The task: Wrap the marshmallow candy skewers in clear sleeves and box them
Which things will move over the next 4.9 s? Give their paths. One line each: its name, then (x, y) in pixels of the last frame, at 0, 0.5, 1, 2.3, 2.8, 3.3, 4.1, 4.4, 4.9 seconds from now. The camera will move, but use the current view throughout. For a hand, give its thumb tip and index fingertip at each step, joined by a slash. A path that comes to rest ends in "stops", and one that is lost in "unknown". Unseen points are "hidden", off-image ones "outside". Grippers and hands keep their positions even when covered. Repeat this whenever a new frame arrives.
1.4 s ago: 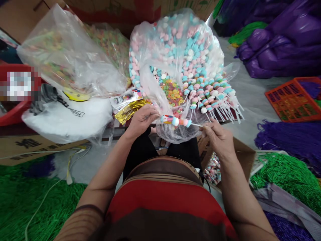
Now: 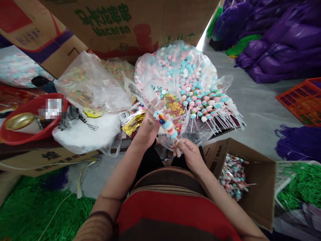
pastel marshmallow candy skewer: (167, 125) (171, 131) (181, 123) (172, 130) (169, 129) (163, 126) (162, 133) (163, 129) (163, 128)
clear printed candy sleeve: (152, 108) (162, 107) (173, 100) (157, 114) (155, 120) (153, 116) (152, 123) (156, 119) (157, 119)
left hand: (154, 118)/(166, 109) (171, 117)/(169, 119) (181, 138)/(180, 93) (173, 119)/(171, 118) (164, 110)/(165, 113) (172, 117)/(168, 124) (168, 120)/(165, 126) (156, 124)/(162, 116) (163, 129)/(169, 123)
right hand: (179, 142)/(174, 146) (178, 147)/(175, 153) (191, 148)/(186, 148) (181, 144)/(181, 144) (182, 142)/(179, 144) (176, 146)/(173, 146) (176, 146)/(173, 151) (177, 146)/(175, 150) (175, 144)/(172, 148)

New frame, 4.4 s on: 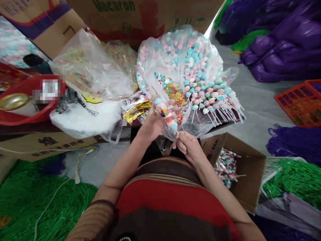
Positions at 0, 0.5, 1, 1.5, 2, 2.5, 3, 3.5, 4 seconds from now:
pastel marshmallow candy skewer: (167, 115) (166, 114) (163, 115) (174, 105) (176, 108) (173, 109) (185, 126) (183, 121) (167, 112)
clear printed candy sleeve: (160, 104) (161, 105) (160, 109) (174, 100) (176, 102) (173, 103) (186, 122) (184, 119) (168, 111)
left hand: (161, 106)/(166, 102) (168, 112)/(173, 110) (175, 111)/(173, 117) (177, 120)/(169, 127) (168, 113)/(173, 111) (182, 120)/(184, 124) (188, 140)/(181, 148) (181, 128)/(179, 135) (163, 118)/(163, 124)
right hand: (179, 133)/(176, 138) (177, 131)/(173, 136) (174, 131)/(171, 134) (179, 128)/(176, 131) (179, 129)/(175, 133) (173, 132)/(170, 135) (191, 125)/(177, 119) (179, 116)/(179, 112) (161, 103)/(161, 105)

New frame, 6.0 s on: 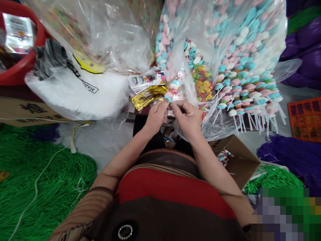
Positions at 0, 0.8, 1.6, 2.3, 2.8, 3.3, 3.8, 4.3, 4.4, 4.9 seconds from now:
pastel marshmallow candy skewer: (174, 88) (182, 90) (182, 87) (164, 104) (167, 124) (170, 101) (232, 133) hidden hidden hidden
clear printed candy sleeve: (175, 85) (185, 85) (185, 84) (164, 103) (166, 124) (169, 99) (231, 132) hidden hidden hidden
gold twist tie: (168, 102) (174, 108) (174, 102) hidden hidden hidden hidden hidden hidden hidden
right hand: (172, 105)/(170, 107) (173, 105)/(172, 110) (175, 100)/(173, 104) (179, 103)/(174, 107) (180, 107)/(174, 113) (180, 109)/(179, 112) (238, 123)/(236, 124) (259, 153)/(258, 148) (254, 146)/(251, 140) (214, 117)/(207, 113)

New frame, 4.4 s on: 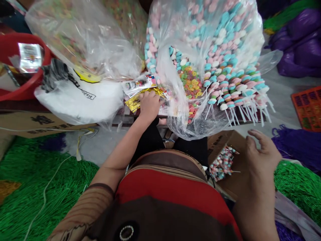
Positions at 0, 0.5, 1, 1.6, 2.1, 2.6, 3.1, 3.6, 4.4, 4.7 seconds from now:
clear printed candy sleeve: (164, 104) (162, 104) (179, 102) (197, 107) (195, 109) (194, 106) (179, 87) (165, 80) (179, 96) (181, 101)
pastel marshmallow candy skewer: hidden hidden hidden hidden hidden hidden hidden (232, 69) (199, 107) (201, 110)
left hand: (161, 101)/(159, 101) (158, 96)/(156, 100) (173, 107)/(172, 108) (183, 105)/(171, 113) (183, 107)/(176, 113) (181, 106)/(173, 112) (162, 93)/(161, 101) (151, 89)/(157, 99) (160, 97)/(163, 106) (163, 99)/(166, 107)
right hand: (248, 137)/(246, 132) (200, 111)/(195, 108) (178, 104)/(178, 97) (197, 105)/(193, 106) (192, 110)/(193, 105) (199, 101)/(195, 109) (212, 85)/(213, 89) (219, 92)/(215, 97) (217, 114)/(213, 115) (229, 112)/(223, 112)

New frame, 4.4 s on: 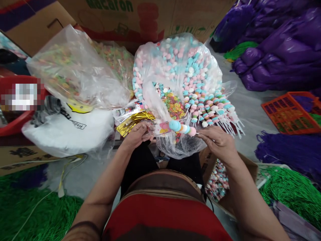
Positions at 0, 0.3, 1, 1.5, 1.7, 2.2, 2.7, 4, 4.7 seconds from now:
clear printed candy sleeve: (159, 128) (161, 131) (162, 132) (163, 136) (162, 132) (152, 120) (152, 114) (162, 119) (161, 127)
pastel marshmallow candy skewer: (183, 129) (184, 131) (180, 134) (176, 138) (177, 135) (173, 133) (172, 132) (169, 129) (166, 133)
left hand: (146, 125)/(151, 131) (149, 127)/(154, 131) (156, 127)/(156, 132) (161, 130)/(163, 132) (154, 122)/(160, 125) (154, 118)/(162, 114) (169, 131)/(168, 118) (176, 123)/(175, 128) (180, 125)/(172, 134)
right hand: (198, 135)/(195, 135) (206, 133)/(202, 132) (203, 137)/(202, 143) (193, 140)/(195, 141) (194, 140)/(194, 145) (188, 141)/(184, 145) (184, 145)/(178, 148) (178, 150)/(172, 151) (178, 147)/(172, 152)

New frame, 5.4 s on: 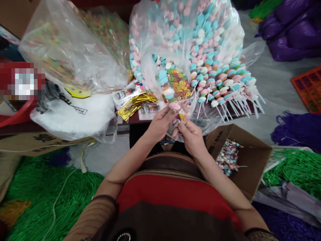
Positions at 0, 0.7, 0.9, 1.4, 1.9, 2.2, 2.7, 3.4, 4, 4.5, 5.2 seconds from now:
clear printed candy sleeve: (167, 88) (165, 86) (174, 84) (200, 111) (184, 103) (164, 96) (113, 87) (118, 89) (121, 90) stops
pastel marshmallow candy skewer: (169, 92) (166, 91) (174, 89) (198, 117) (181, 107) (163, 99) (114, 91) (119, 92) (122, 92) stops
left hand: (177, 110)/(182, 111) (179, 103)/(180, 101) (182, 108)/(181, 114) (194, 134)/(187, 145) (175, 116)/(176, 127) (154, 109)/(157, 115) (118, 98)/(123, 106) (122, 98)/(127, 106) (125, 98)/(130, 106) stops
right hand: (179, 123)/(174, 128) (174, 123)/(170, 128) (172, 124)/(168, 130) (199, 123)/(188, 112) (174, 114)/(175, 105) (154, 101)/(157, 100) (146, 99)/(145, 101) (153, 91)/(152, 93) (153, 97)/(152, 100) (151, 99)/(151, 100) (146, 100)/(145, 100)

